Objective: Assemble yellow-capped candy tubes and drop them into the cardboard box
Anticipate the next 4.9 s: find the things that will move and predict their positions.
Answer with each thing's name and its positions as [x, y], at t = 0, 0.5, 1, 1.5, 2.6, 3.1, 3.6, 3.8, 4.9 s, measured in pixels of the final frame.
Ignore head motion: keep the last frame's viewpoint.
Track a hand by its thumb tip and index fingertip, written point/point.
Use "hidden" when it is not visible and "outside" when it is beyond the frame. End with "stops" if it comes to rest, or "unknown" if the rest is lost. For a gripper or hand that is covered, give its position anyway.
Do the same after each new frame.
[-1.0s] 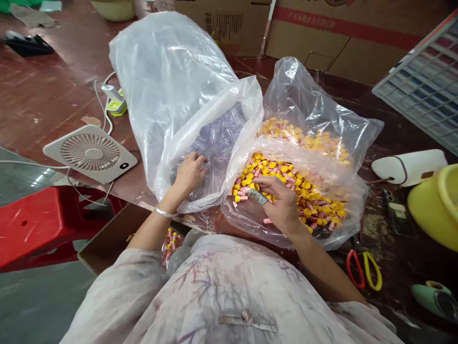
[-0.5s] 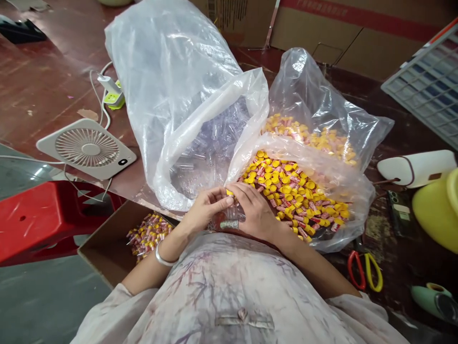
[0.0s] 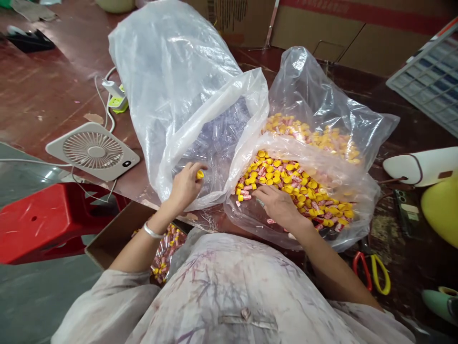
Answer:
bunch of yellow-capped candy tubes: [200, 175] [210, 172] [223, 197] [197, 169] [230, 215] [157, 231] hidden hidden hidden
left hand: [202, 179]/[208, 172] [220, 175]/[222, 167] [241, 200]/[239, 205] [195, 175]/[200, 173] [237, 212]/[244, 204] [167, 242]/[169, 234] unknown
right hand: [265, 199]/[251, 194] [264, 193]/[258, 193] [232, 214]/[232, 189] [261, 191]/[252, 179] [237, 226]/[239, 189] [268, 206]/[261, 195] [301, 227]/[297, 214] [286, 213]/[280, 202] [249, 182]/[247, 173]

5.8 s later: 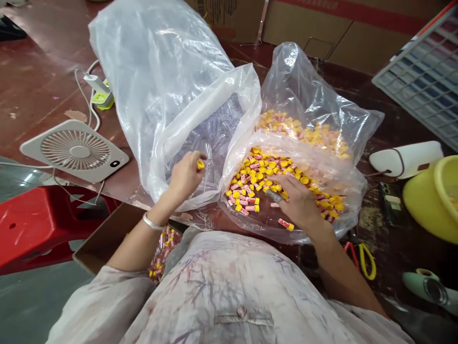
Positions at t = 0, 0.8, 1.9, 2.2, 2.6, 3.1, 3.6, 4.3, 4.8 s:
bunch of yellow-capped candy tubes: [200, 165] [215, 204] [196, 186] [200, 189] [219, 199] [213, 206] hidden hidden hidden
bunch of yellow-capped candy tubes: hidden hidden hidden hidden hidden hidden hidden [248, 190] [232, 195]
left hand: [208, 170]/[209, 166] [232, 210]/[234, 204] [206, 190]/[206, 188] [218, 191]/[220, 191] [235, 202]/[238, 201] [220, 215]/[223, 211] unknown
right hand: [273, 197]/[262, 183] [246, 198]/[242, 190] [266, 214]/[252, 206] [246, 209]/[242, 208] [234, 205]/[230, 182] [223, 216]/[217, 189] [262, 205]/[247, 202] [249, 198]/[251, 187] [228, 211]/[227, 186]

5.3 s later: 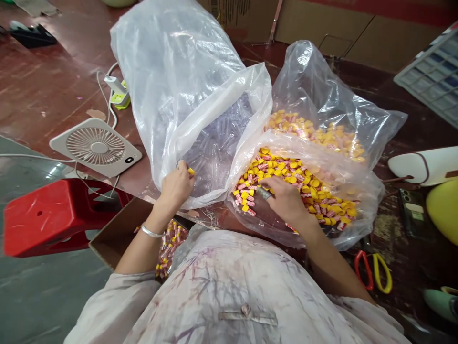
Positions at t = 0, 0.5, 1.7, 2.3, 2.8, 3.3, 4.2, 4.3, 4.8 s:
bunch of yellow-capped candy tubes: [191, 172] [200, 185] [210, 166] [225, 193] [211, 203] hidden hidden hidden hidden
bunch of yellow-capped candy tubes: hidden hidden hidden hidden hidden hidden [254, 177] [246, 179] [242, 189]
left hand: [196, 176]/[190, 169] [213, 191]/[212, 186] [214, 170]/[207, 164] [242, 206]/[240, 202] [217, 217]/[216, 210] unknown
right hand: [263, 191]/[255, 183] [255, 191]/[250, 184] [252, 206]/[239, 200] [247, 197]/[243, 185] [239, 216]/[232, 191] [263, 209]/[252, 207] [254, 186]/[256, 176] [248, 185]/[248, 175] [236, 201]/[236, 182]

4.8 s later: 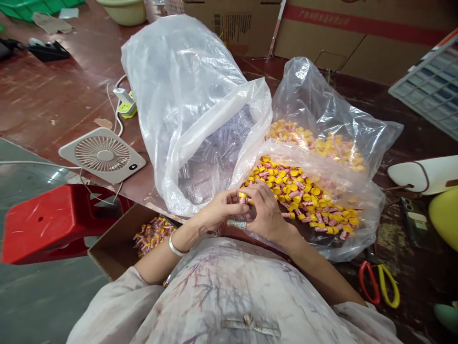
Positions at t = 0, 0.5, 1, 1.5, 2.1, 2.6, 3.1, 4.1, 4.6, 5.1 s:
bunch of yellow-capped candy tubes: [243, 197] [218, 165] [222, 193] [238, 192] [214, 163] [224, 195] [234, 192] [224, 203] [239, 219] [204, 211]
left hand: [250, 208]/[250, 202] [214, 163]/[220, 162] [236, 201]/[236, 194] [254, 200]/[250, 202] [216, 166]/[211, 164] [239, 208]/[239, 204] [251, 203]/[245, 196] [241, 208]/[234, 195] [245, 215]/[247, 211] [204, 232]/[211, 217]
right hand: [238, 209]/[237, 191] [261, 209]/[248, 203] [252, 196]/[246, 185] [244, 203]/[241, 182] [261, 207]/[251, 200] [254, 193]/[248, 181] [243, 203]/[237, 183] [252, 188]/[253, 182] [254, 210]/[243, 188] [236, 223]/[224, 195]

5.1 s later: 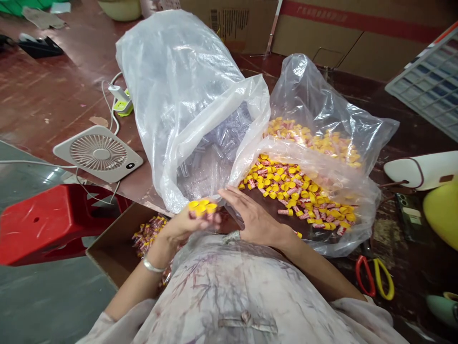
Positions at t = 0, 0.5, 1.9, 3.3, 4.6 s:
bunch of yellow-capped candy tubes: hidden hidden hidden [246, 194] [229, 197]
left hand: [203, 229]/[210, 214] [167, 243]/[157, 244] [193, 173]/[188, 169] [252, 202]/[251, 198] [247, 202]/[244, 203]
right hand: [235, 220]/[223, 193] [281, 196]/[272, 189] [272, 195]/[265, 188] [243, 207]/[239, 187] [240, 207]/[235, 185]

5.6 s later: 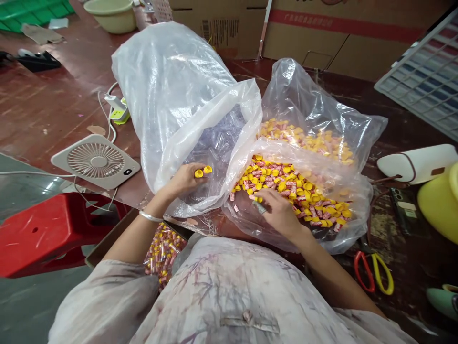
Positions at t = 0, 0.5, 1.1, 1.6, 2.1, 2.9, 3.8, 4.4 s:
large plastic bag of clear tubes: [185, 117] [185, 117] [185, 117] [188, 136] [184, 126] [182, 122] [181, 126] [180, 126]
bunch of yellow-capped candy tubes: [203, 172] [226, 194] [155, 222] hidden hidden hidden hidden hidden
left hand: [210, 179]/[210, 176] [240, 204]/[229, 204] [173, 229]/[171, 225] unknown
right hand: [261, 203]/[253, 196] [237, 209]/[233, 186] [238, 181]/[237, 149] [238, 105]/[230, 87] [222, 64]/[226, 87] [186, 95]/[188, 85] [217, 74]/[222, 80] [241, 189]/[232, 188]

